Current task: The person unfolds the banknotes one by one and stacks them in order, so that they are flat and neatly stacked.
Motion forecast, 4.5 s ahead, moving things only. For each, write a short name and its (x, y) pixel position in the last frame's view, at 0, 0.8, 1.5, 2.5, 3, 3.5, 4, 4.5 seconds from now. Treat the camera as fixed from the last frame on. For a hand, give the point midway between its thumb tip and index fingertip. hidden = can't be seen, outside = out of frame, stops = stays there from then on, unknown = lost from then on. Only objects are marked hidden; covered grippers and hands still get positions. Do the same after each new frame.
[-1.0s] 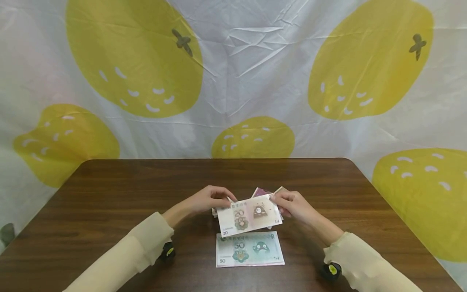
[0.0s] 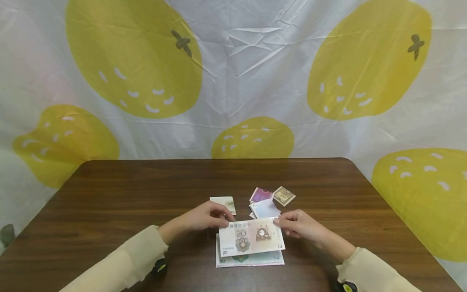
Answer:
brownish 20 play banknote: (251, 237) (249, 247) stops
left hand: (234, 219) (229, 228) (228, 230) (232, 220) (241, 206) (247, 200) (252, 200) (253, 201)
right hand: (278, 222) (276, 233) (275, 233) (277, 223) (282, 210) stops

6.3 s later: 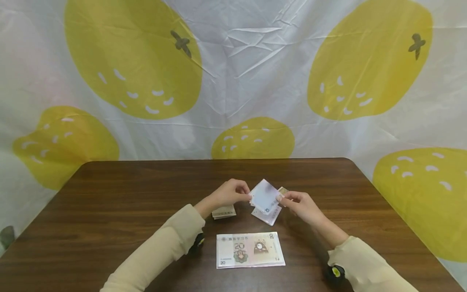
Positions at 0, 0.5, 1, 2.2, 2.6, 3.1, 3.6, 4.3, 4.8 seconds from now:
blue 10 play banknote: (265, 197) (263, 184) (261, 182) (254, 216) (256, 214) (250, 216) (251, 220) (253, 230) (250, 239)
left hand: (252, 195) (251, 189) (251, 195) (255, 197) (252, 196) (247, 200) (240, 202) (235, 211) (232, 221)
right hand: (278, 198) (273, 196) (276, 189) (270, 206) (269, 207) (272, 205) (275, 204) (276, 211) (274, 219)

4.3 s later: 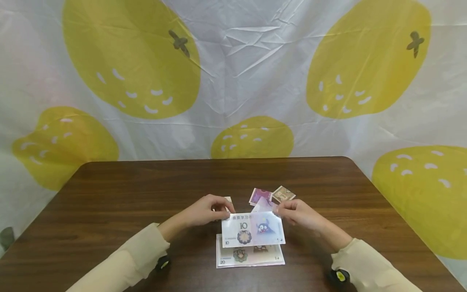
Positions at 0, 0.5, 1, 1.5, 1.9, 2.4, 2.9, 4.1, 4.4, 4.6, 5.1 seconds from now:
blue 10 play banknote: (252, 229) (250, 238) (249, 246) stops
left hand: (234, 210) (232, 220) (230, 229) (229, 228) (229, 229) (228, 229) (235, 216) (250, 207) (252, 205) stops
right hand: (276, 210) (273, 218) (272, 226) (273, 227) (273, 228) (273, 227) (278, 214) (279, 205) stops

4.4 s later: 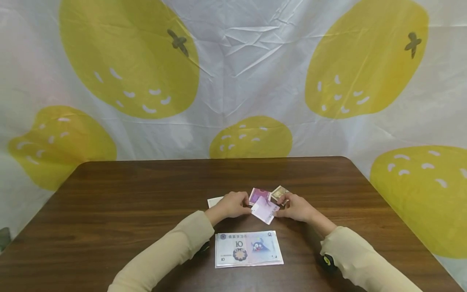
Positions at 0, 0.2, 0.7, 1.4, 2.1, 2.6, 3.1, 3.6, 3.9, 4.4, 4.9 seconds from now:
purple 5 play banknote: (265, 210) (265, 210) (265, 211) (262, 207) (257, 188) (256, 193) (255, 205) (256, 213) (255, 217) (251, 217) (248, 224)
left hand: (251, 205) (252, 205) (253, 205) (252, 203) (248, 194) (246, 195) (249, 190) (253, 200) (249, 205) (247, 201) (238, 207)
right hand: (277, 206) (277, 206) (277, 207) (274, 203) (269, 195) (270, 196) (270, 202) (270, 204) (268, 206) stops

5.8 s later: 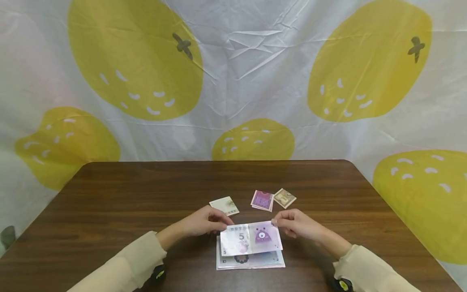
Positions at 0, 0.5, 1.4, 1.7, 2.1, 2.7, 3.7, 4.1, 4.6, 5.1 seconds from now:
purple 5 play banknote: (251, 238) (250, 245) (249, 249) stops
pale green 1 play banknote: (225, 205) (225, 205) (225, 205) (225, 205) (225, 205) (224, 208) (226, 210) (227, 210) (229, 206) (234, 209)
left hand: (233, 223) (231, 227) (229, 231) (228, 231) (228, 222) (217, 197) (218, 205) (219, 205) (224, 195) (230, 193)
right hand: (274, 221) (274, 229) (274, 233) (274, 233) (273, 227) (259, 206) (241, 206) (241, 209) (243, 206) (248, 202)

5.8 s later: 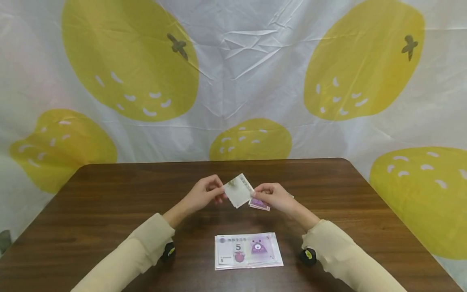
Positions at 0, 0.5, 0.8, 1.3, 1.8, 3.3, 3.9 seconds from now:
pale green 1 play banknote: (239, 191) (244, 188) (246, 193) (245, 201) (249, 206) (246, 218) (249, 229)
left hand: (227, 188) (232, 194) (234, 191) (241, 187) (240, 195) (231, 205) (231, 216)
right hand: (254, 193) (256, 188) (258, 191) (257, 196) (258, 200) (269, 205) (272, 215)

